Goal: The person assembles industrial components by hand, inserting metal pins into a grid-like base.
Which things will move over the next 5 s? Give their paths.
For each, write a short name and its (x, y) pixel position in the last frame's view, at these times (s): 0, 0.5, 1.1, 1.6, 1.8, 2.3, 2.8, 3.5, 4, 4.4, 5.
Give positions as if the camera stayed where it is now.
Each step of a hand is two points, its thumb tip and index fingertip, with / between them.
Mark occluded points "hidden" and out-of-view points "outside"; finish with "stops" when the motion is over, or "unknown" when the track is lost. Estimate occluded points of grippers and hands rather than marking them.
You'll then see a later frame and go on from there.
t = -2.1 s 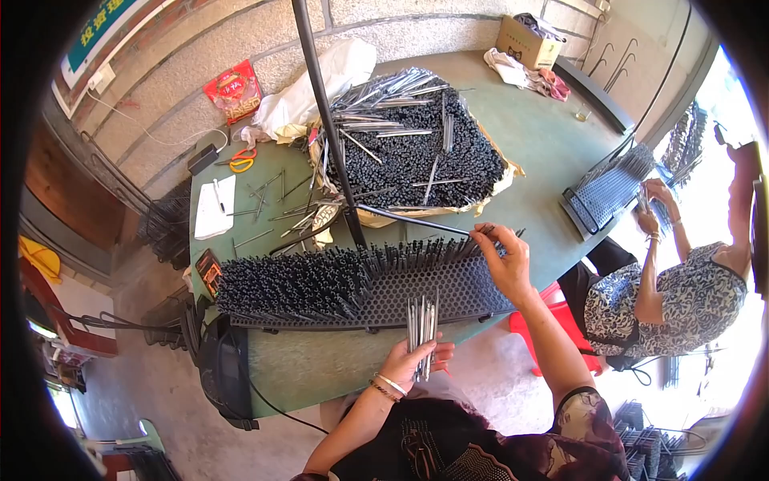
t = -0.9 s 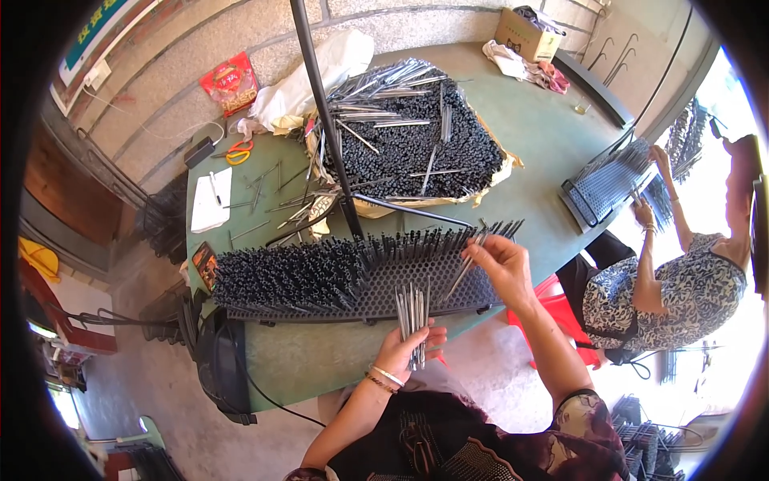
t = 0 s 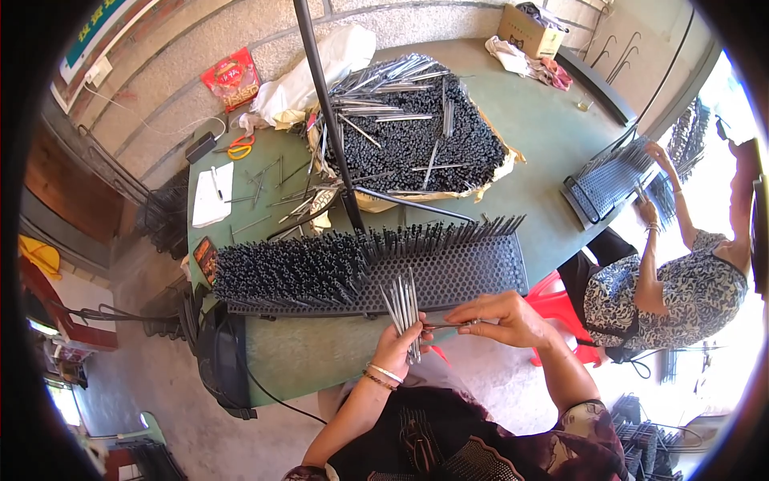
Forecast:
bundle of metal pins: (405, 315) (411, 315) (403, 311) (421, 324) (422, 325) (420, 324) (421, 322) (420, 322) (418, 320) (413, 317) (421, 319)
single metal pin: (449, 325) (459, 349) hidden hidden hidden hidden hidden hidden hidden hidden hidden
few metal pins: hidden (476, 333) (474, 295) (477, 225) (473, 227) (473, 229) (468, 226) hidden hidden hidden hidden
left hand: (418, 325)/(423, 318) (424, 331)/(428, 323) (418, 326)/(421, 318) (430, 335)/(437, 327) (432, 335)/(440, 324) (430, 334)/(440, 325) (430, 333)/(438, 322) (431, 333)/(437, 321) (429, 330)/(437, 321) (418, 322)/(430, 319) (432, 326)/(441, 318)
right hand: (467, 331)/(454, 319) (468, 313)/(468, 321) (478, 282)/(474, 283) (475, 225)/(482, 222) (475, 228)/(478, 223) (474, 233)/(477, 227) (468, 235)/(476, 209) (463, 238)/(462, 220) (455, 283)/(453, 272) (443, 344)/(435, 330) (509, 249)/(513, 232)

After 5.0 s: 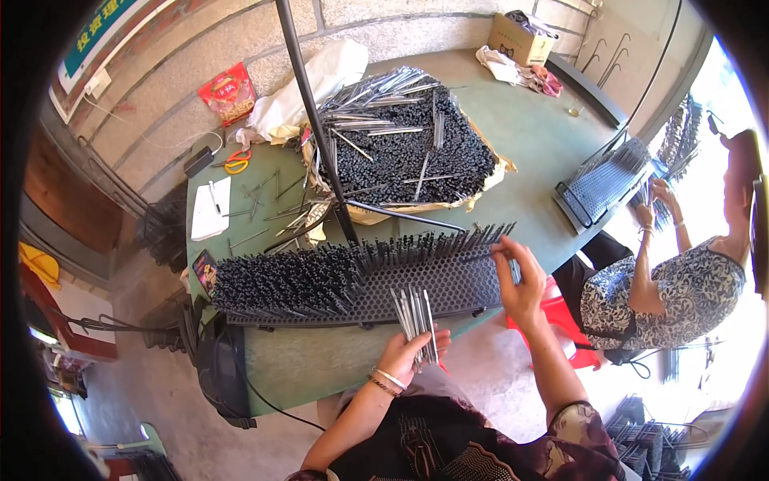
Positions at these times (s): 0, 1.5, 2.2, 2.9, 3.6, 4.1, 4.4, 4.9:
few metal pins: hidden hidden (488, 248) (488, 231) (475, 236) (469, 235) hidden hidden
right hand: (500, 256)/(504, 239) (443, 354)/(427, 346) (502, 248)/(501, 240) (497, 231)/(496, 223) (483, 240)/(484, 225) (482, 241)/(477, 229) (460, 306)/(456, 296) (442, 322)/(444, 319)

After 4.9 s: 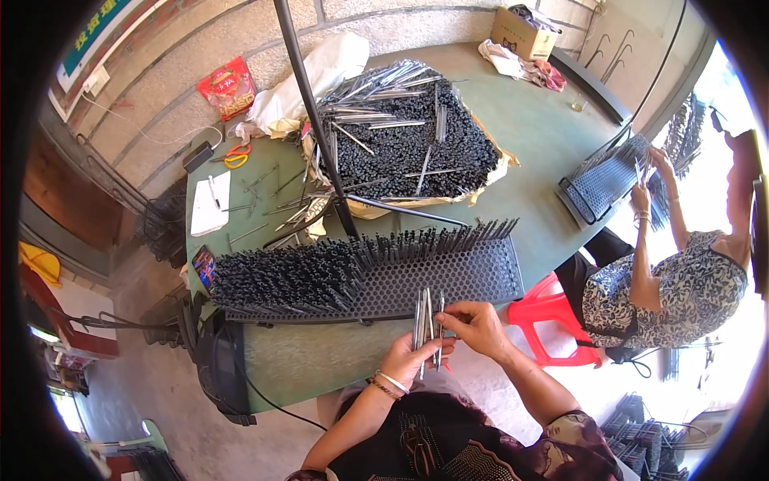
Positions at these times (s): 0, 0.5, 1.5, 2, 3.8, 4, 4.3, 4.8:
single metal pin: (441, 327) (470, 311) hidden hidden hidden hidden hidden hidden
left hand: (437, 341)/(442, 332) (431, 333)/(436, 325) (430, 334)/(439, 327) (422, 331)/(432, 327) unknown
right hand: (443, 319)/(445, 316) (480, 295)/(480, 285) (486, 263)/(486, 254) (446, 350)/(430, 333) (512, 223)/(511, 216) (514, 222)/(514, 215) (513, 224)/(516, 215) (509, 228)/(513, 217)

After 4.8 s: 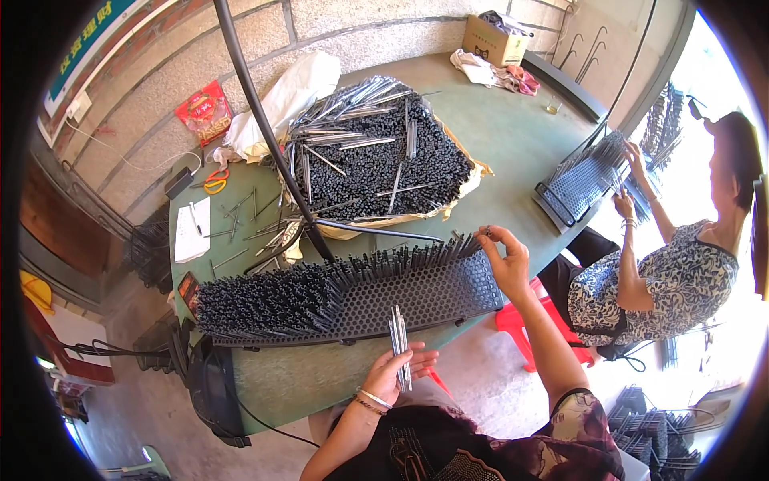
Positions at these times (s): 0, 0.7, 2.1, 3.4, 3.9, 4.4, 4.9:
few metal pins: hidden hidden (433, 320) (498, 240) (491, 242) (495, 240) hidden
right hand: (483, 239)/(486, 228) (480, 236)/(478, 218) (452, 341)/(446, 336) (507, 231)/(513, 225) (498, 240)/(503, 232) (506, 230)/(519, 209) (497, 237)/(499, 224)

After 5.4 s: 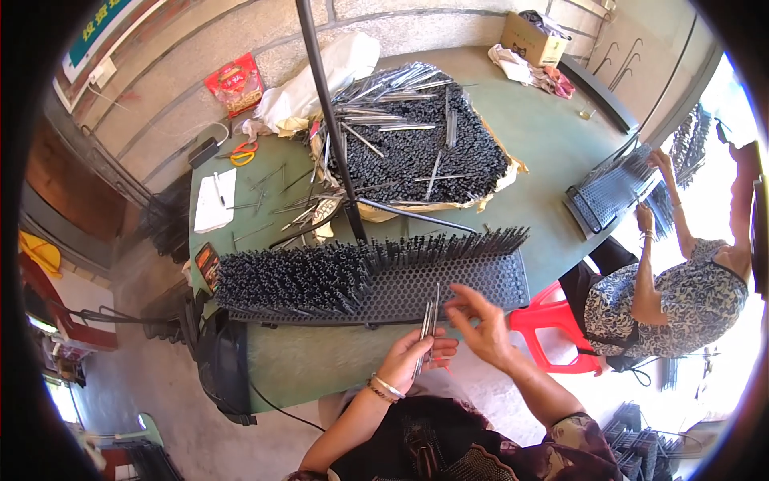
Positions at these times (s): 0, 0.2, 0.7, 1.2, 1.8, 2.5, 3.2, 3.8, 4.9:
bundle of metal pins: (427, 333) (412, 338) (430, 336) (423, 333) (425, 329) (425, 329) (430, 318) (388, 264) (379, 263)
single metal pin: hidden (420, 318) (520, 278) (531, 240) (518, 243) hidden hidden hidden hidden
left hand: (426, 337)/(441, 331) (417, 338)/(432, 332) (433, 338)/(446, 332) (426, 338)/(439, 334) (427, 339)/(442, 333) (427, 339)/(443, 335) (424, 342)/(434, 331) (416, 350)/(421, 338) (417, 350)/(423, 339)
right hand: (454, 315)/(453, 295) (443, 352)/(428, 340) (534, 283)/(538, 272) (544, 231)/(552, 221) (530, 240)/(536, 230) (530, 245)/(537, 235) (433, 311)/(427, 305) (402, 265)/(399, 254) (387, 268)/(385, 255)

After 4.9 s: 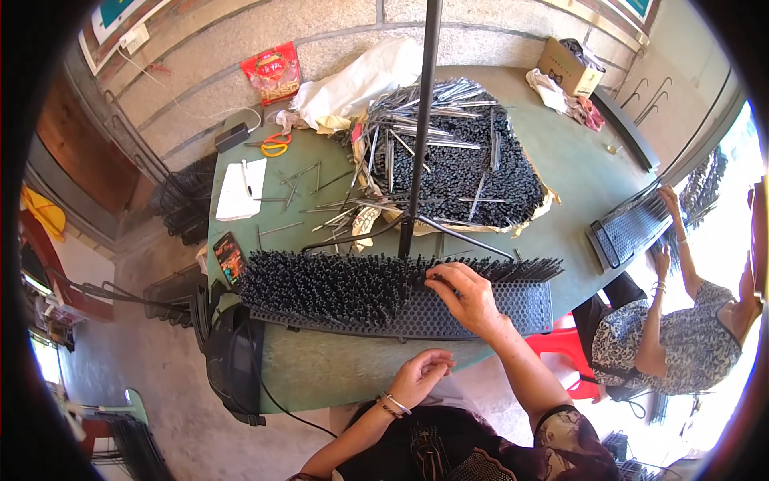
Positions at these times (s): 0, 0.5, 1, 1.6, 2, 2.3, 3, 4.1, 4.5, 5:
handful of metal pins: hidden hidden hidden (394, 166) (398, 168) (397, 166) (381, 130) (327, 212) (318, 209) (302, 165)
handful of metal pins: hidden hidden (436, 135) (409, 127) (406, 126) (407, 129) (409, 99) (354, 215) (349, 222) (326, 202)
left hand: (444, 366)/(450, 356) (442, 365)/(448, 355) (340, 224)/(350, 214) (409, 168)/(387, 161) (409, 168)/(392, 166) (406, 170)/(391, 171) (385, 138)/(381, 144) (324, 189)/(327, 199) (312, 180)/(314, 191) (304, 174)/(294, 176)
right hand: (433, 286)/(434, 273) (433, 287)/(429, 273) (466, 181)/(465, 154) (418, 143)/(425, 126) (417, 142)/(420, 129) (418, 143)/(422, 133) (418, 116)/(426, 109) (341, 197)/(342, 187) (362, 221)/(352, 210) (339, 249)/(316, 233)

